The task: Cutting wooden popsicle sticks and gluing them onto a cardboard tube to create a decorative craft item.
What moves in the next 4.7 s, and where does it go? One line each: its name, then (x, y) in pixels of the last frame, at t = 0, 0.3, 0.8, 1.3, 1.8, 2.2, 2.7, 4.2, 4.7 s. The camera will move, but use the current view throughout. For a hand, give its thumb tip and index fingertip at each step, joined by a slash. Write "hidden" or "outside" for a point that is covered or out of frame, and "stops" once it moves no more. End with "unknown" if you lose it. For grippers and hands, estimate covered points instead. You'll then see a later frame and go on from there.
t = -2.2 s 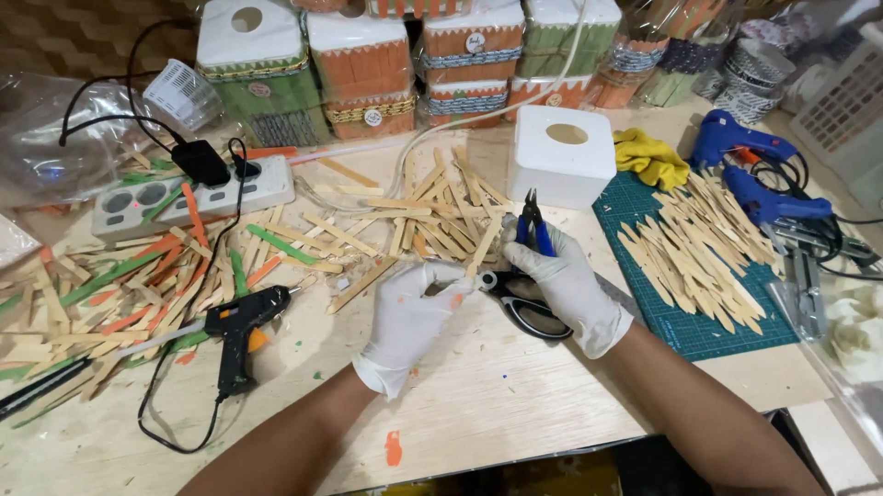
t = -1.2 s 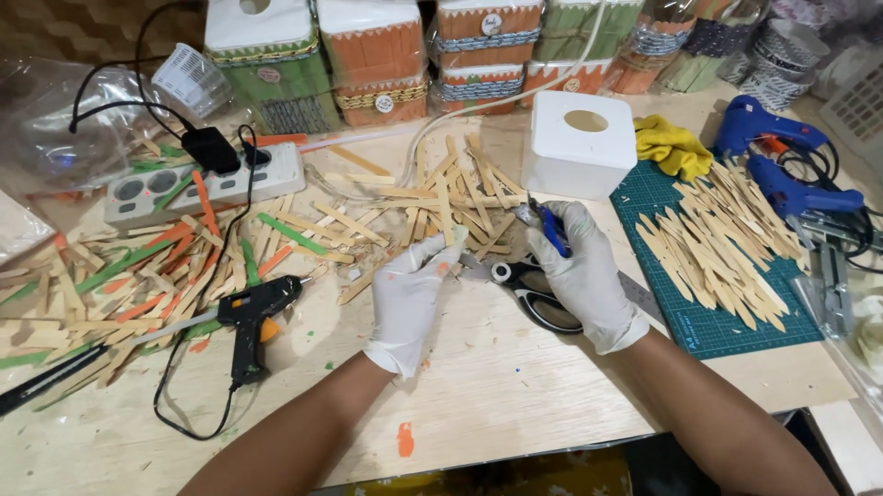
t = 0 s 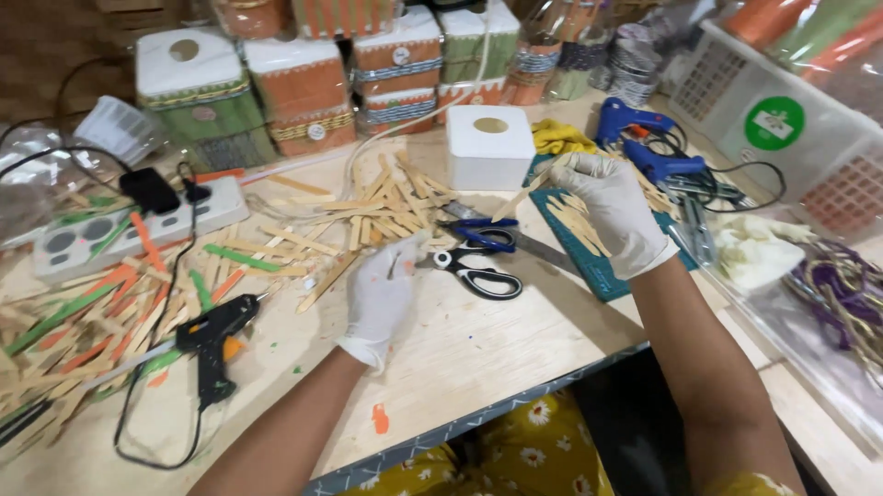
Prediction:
wooden popsicle stick: (521, 194) (614, 200) (621, 166) hidden hidden hidden hidden hidden hidden
blue-handled flush cutters: (479, 231) (479, 231) (479, 231) (479, 231) (472, 230) (477, 230) (503, 200) (512, 202) (512, 202)
black and white scissors: (462, 266) (462, 266) (462, 266) (462, 266) (462, 266) (462, 266) (462, 266) (540, 261) (541, 267)
left hand: (419, 256)/(421, 236) (419, 253)/(421, 240) (408, 244)/(411, 233) (388, 241)/(398, 217) (346, 237)/(321, 218) (344, 234)/(322, 210) (346, 234)/(326, 211) (371, 206)/(373, 192) (364, 206)/(363, 207)
right hand: (546, 170)/(543, 173) (607, 180)/(615, 171) (628, 169)/(625, 158) (615, 186)/(613, 181) (480, 288)/(481, 237) (503, 252)/(504, 240) (508, 236)/(511, 207) (562, 289)/(571, 258) (563, 294)/(570, 262)

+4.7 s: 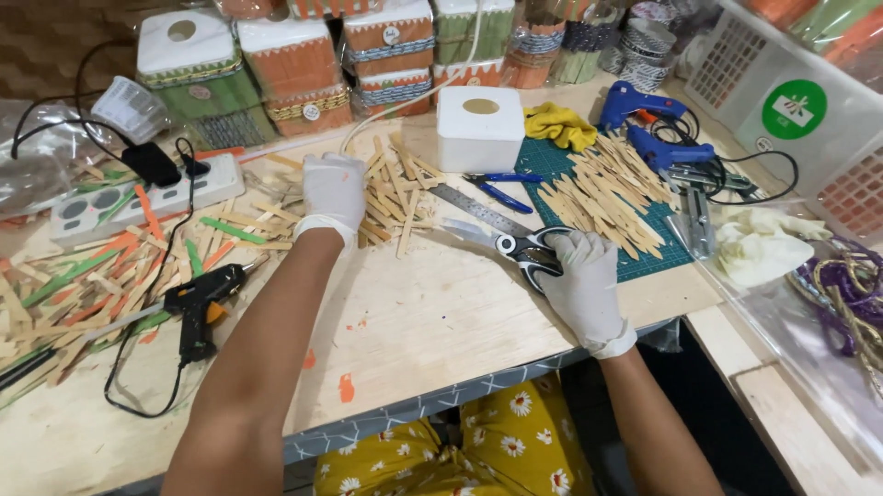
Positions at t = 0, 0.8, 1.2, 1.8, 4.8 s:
black and white scissors: (519, 251) (520, 251) (500, 253) stops
pile of plain wooden sticks: (386, 194) (354, 190) (368, 195) stops
left hand: (351, 184)/(350, 185) (463, 234)/(428, 153) (464, 348)/(459, 278) (458, 339)/(455, 271) unknown
right hand: (541, 279)/(548, 246) (534, 278)/(546, 243) (499, 260)/(530, 257) (510, 248)/(531, 253) (675, 19)/(676, 18)

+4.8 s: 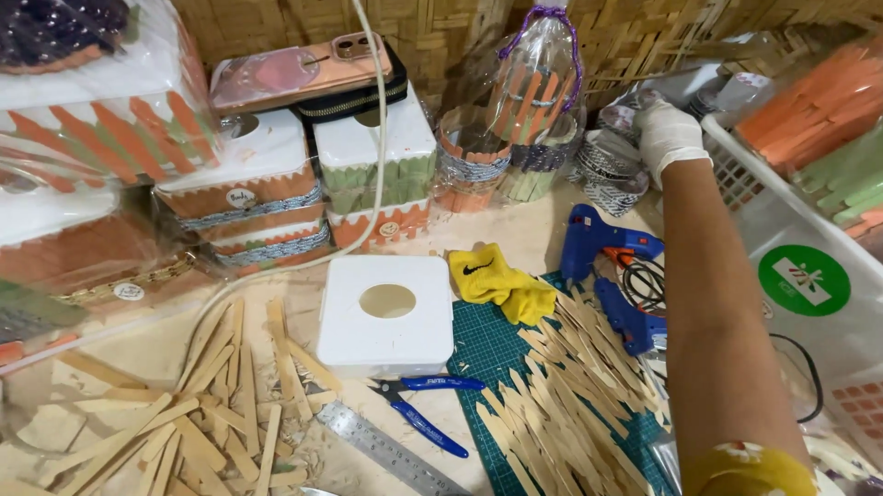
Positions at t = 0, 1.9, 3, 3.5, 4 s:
blue-handled flush cutters: (418, 401) (418, 401) (418, 401) (421, 436) outside
right hand: (644, 118)/(645, 115) (724, 136)/(712, 136) outside/(474, 476) outside outside

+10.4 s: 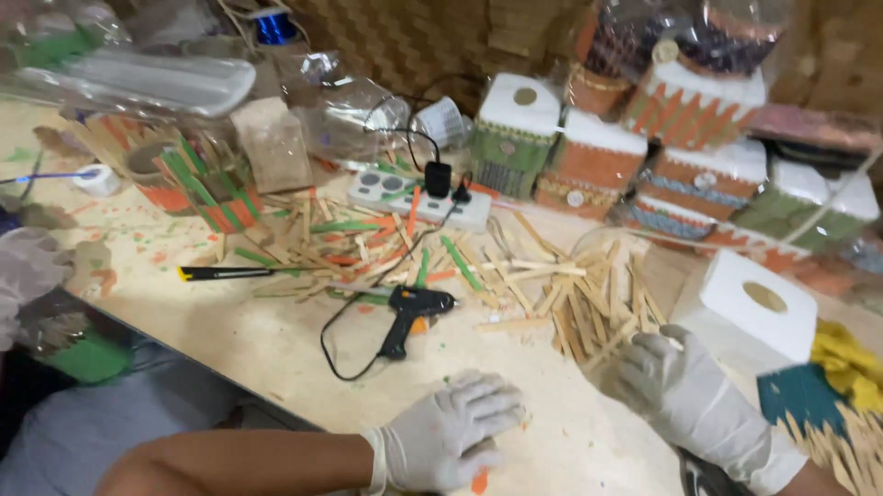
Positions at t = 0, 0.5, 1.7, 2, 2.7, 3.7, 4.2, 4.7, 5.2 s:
cardboard tube with orange base: hidden hidden (261, 76) (261, 76) (249, 12) (654, 38) (769, 281) (802, 252) (727, 212)
pile of plain wooden sticks: (586, 296) (586, 296) (586, 296) (586, 296) (586, 296) (586, 296) (586, 296) (593, 306) (581, 335)
stack of clear plastic sheets: (145, 83) (145, 83) (148, 84) (120, 61) (133, 67) outside hidden hidden hidden
left hand: (503, 451)/(525, 412) outside/(14, 220) (259, 88)/(263, 93) (217, 63)/(219, 67) (230, 79)/(231, 85) (302, 45)/(292, 6) (552, 277)/(555, 250) (649, 280)/(652, 248) (635, 327)/(637, 294)
right hand: (619, 375)/(622, 362) (454, 242)/(445, 242) (297, 100)/(304, 100) (292, 98)/(265, 75) (281, 22)/(275, 7) (711, 103)/(696, 76) (803, 343)/(811, 327) (845, 309)/(843, 299) (742, 256)/(749, 255)

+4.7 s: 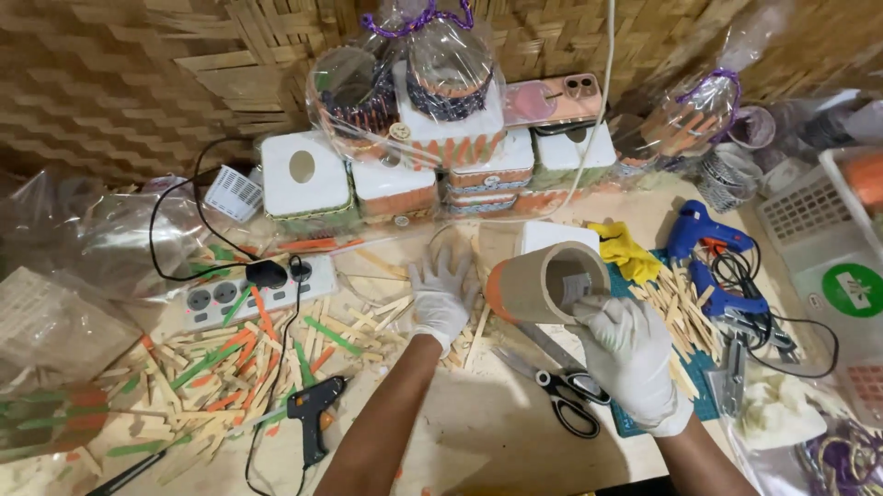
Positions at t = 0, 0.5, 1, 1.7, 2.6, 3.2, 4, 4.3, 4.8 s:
cardboard tube with orange base: (544, 287) (495, 249) (468, 245) (542, 418) (493, 424) (486, 394) (502, 399) (498, 397) (505, 396)
pile of plain wooden sticks: (448, 310) (445, 352) (434, 349) (448, 354) (426, 430) (409, 450) stops
left hand: (475, 283)/(469, 249) (478, 334)/(470, 305) (476, 338)/(466, 297) (467, 394)/(486, 362) (452, 395)/(452, 356) (468, 392)/(475, 373) (501, 356)/(494, 348) (480, 338)/(480, 327) (498, 390)/(501, 378)
right hand: (580, 314)/(575, 312) (518, 274)/(521, 275) (496, 266)/(495, 263) (566, 408)/(569, 403) (504, 422)/(500, 394) (508, 395)/(523, 357) (537, 405)/(544, 370) (523, 404)/(530, 375) (536, 401)/(538, 380)

